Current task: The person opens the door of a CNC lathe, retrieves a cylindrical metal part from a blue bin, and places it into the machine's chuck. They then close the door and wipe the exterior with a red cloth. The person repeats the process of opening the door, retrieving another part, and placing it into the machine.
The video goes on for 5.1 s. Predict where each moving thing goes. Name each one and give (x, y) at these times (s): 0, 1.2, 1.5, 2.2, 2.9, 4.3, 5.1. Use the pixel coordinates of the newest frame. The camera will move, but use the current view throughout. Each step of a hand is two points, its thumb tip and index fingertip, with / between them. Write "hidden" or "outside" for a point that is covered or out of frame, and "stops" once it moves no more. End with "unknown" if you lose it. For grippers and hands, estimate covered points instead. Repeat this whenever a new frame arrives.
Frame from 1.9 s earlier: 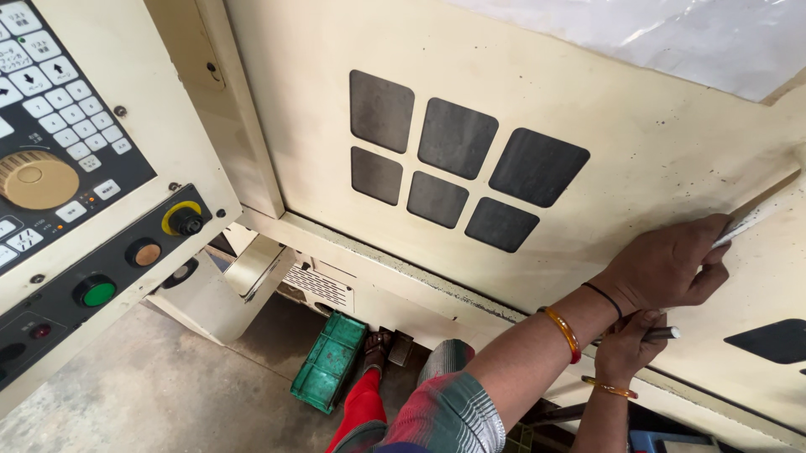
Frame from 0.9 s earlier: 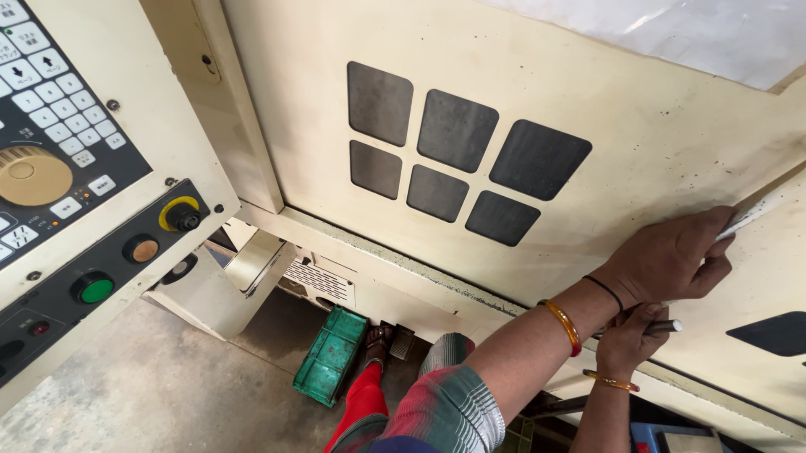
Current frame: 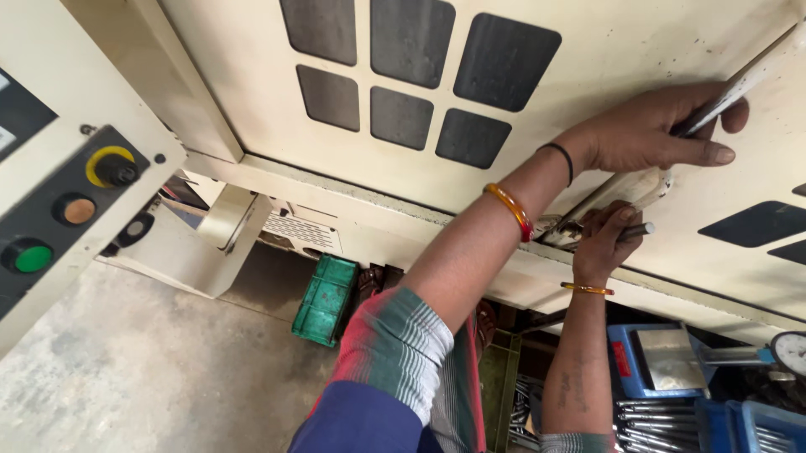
cream sliding door with long handle: (456, 57) (456, 57) (456, 57) (456, 57) (456, 57) (456, 57) (439, 29)
cream sliding door with short handle: (749, 189) (749, 189) (749, 189) (749, 189) (749, 189) (749, 189) outside
cylindrical metal rod: (632, 232) (633, 237) (633, 235) (628, 234) (629, 231) (624, 230) (610, 231)
left hand: (732, 161)/(729, 134) (732, 168)/(716, 139) (734, 158)/(712, 137) (720, 140)/(713, 119) (712, 139)/(711, 113) (690, 142)/(707, 93) (662, 120)/(645, 116)
right hand: (631, 209)/(611, 220) (630, 213)/(610, 223) (628, 213)/(608, 220) (626, 213)/(604, 218) (626, 209)/(605, 216) (622, 206)/(602, 216) (610, 209)/(593, 213)

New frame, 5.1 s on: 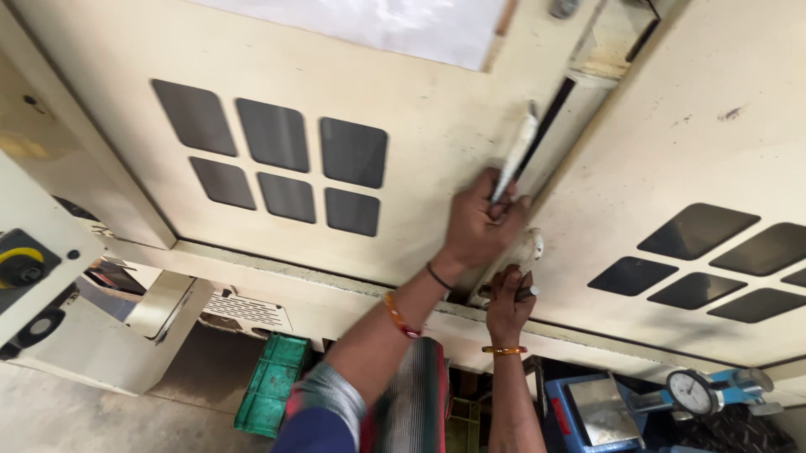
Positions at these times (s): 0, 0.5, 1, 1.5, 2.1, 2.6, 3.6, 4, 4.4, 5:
cream sliding door with long handle: (321, 141) (285, 155) (172, 110) (97, 71) (35, 52) (46, 48) (47, 52) (45, 52) (42, 50) (21, 60)
cream sliding door with short handle: (699, 208) (635, 232) (526, 265) stops
cylindrical metal rod: (521, 293) (521, 306) (392, 269) (349, 155) (361, 117) (342, 132) (325, 102) stops
cylindrical metal rod: hidden hidden (324, 102) (324, 102) (327, 105) (332, 105) (317, 154) (325, 163) (424, 130) (409, 120)
left hand: (525, 201)/(511, 197) (420, 168)/(404, 156) (249, 108)/(262, 121) (176, 105)/(171, 129) (127, 104)/(122, 126) (125, 100)/(121, 123) (126, 104)/(120, 125) (124, 103)/(118, 126) (127, 106)/(122, 126) (121, 111)/(115, 132)
right hand: (517, 274)/(506, 277) (516, 287)/(511, 278) (416, 247)/(404, 246) (365, 144)/(386, 143) (360, 104)/(377, 120) (366, 107)/(386, 106) (331, 133)/(355, 110) (335, 133)/(350, 116) (403, 105)/(413, 101) (380, 113)/(380, 111)

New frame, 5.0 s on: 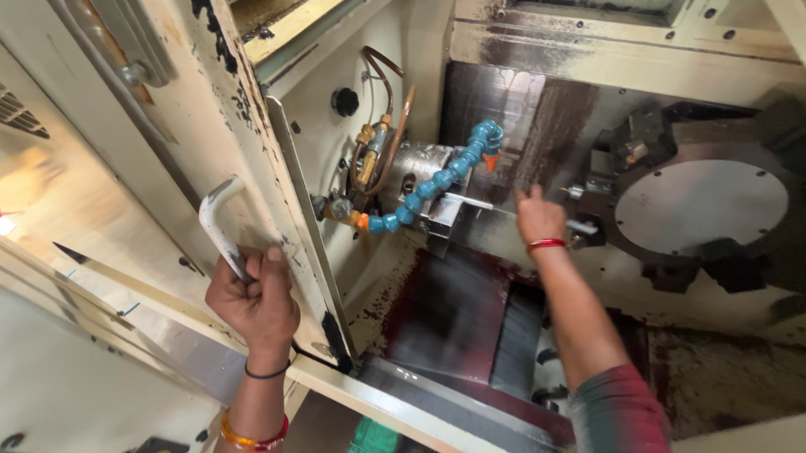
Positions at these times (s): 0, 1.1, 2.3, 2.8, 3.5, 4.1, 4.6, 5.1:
cream sliding door with long handle: (189, 182) (354, 239) (479, 324) (569, 355) stops
cylindrical metal rod: (574, 225) hidden outside outside outside outside outside outside
left hand: (271, 251)/(263, 276) (443, 274)/(433, 289) outside outside outside outside outside outside
right hand: (525, 201)/(523, 197) outside outside outside outside outside outside outside

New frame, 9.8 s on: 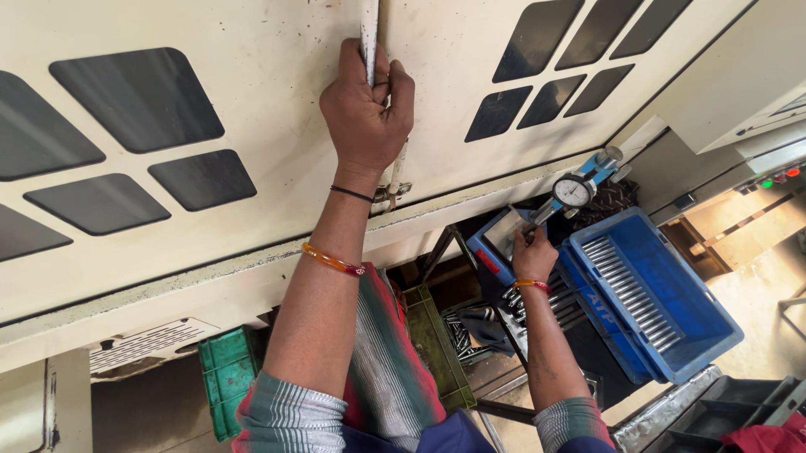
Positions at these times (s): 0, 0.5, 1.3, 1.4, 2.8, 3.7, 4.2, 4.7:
cylindrical metal rod: (529, 232) (526, 233) (655, 273) (650, 275) hidden hidden hidden hidden
red patterned cloth: (771, 438) (771, 438) (771, 438) (771, 438) outside (410, 280) (412, 242) (327, 245)
left hand: (395, 60)/(383, 68) (394, 61)/(381, 69) (383, 65)/(366, 82) (383, 65)/(366, 82) (401, 92)/(361, 66) (345, 295)/(352, 272) (225, 319)/(225, 281) (325, 185)/(297, 143)
right hand: (517, 229)/(527, 226) (507, 234)/(534, 228) (658, 253)/(660, 258) (645, 257)/(645, 265) outside (455, 174)/(438, 184) (490, 161)/(495, 162) (439, 158)/(441, 142)

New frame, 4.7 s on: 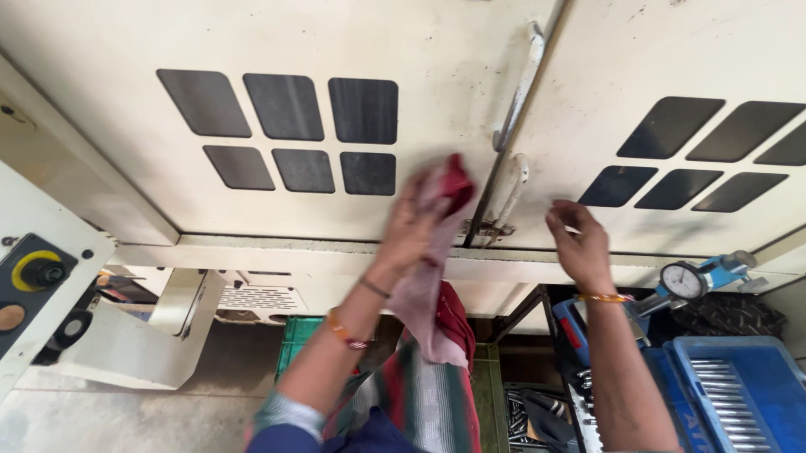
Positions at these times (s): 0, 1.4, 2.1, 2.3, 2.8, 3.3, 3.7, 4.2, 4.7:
red patterned cloth: (431, 252) (487, 259) (477, 264) (480, 259) (477, 267) (488, 255) (502, 253) stops
left hand: (445, 205)/(435, 168) (457, 258)/(438, 248) (457, 272)/(442, 263) (475, 281)/(475, 281) (488, 304)/(485, 290) (501, 289)/(488, 276) (486, 292)/(483, 297) (507, 277)/(469, 222) (585, 46)/(557, 31)
right hand: (549, 216)/(556, 203) (545, 282)/(556, 280) (487, 270)/(464, 267) (495, 282)/(461, 278) (490, 278)/(484, 278) (508, 285)/(493, 270) (497, 315)/(490, 300) (611, 378)/(630, 387) (623, 368)/(648, 396)

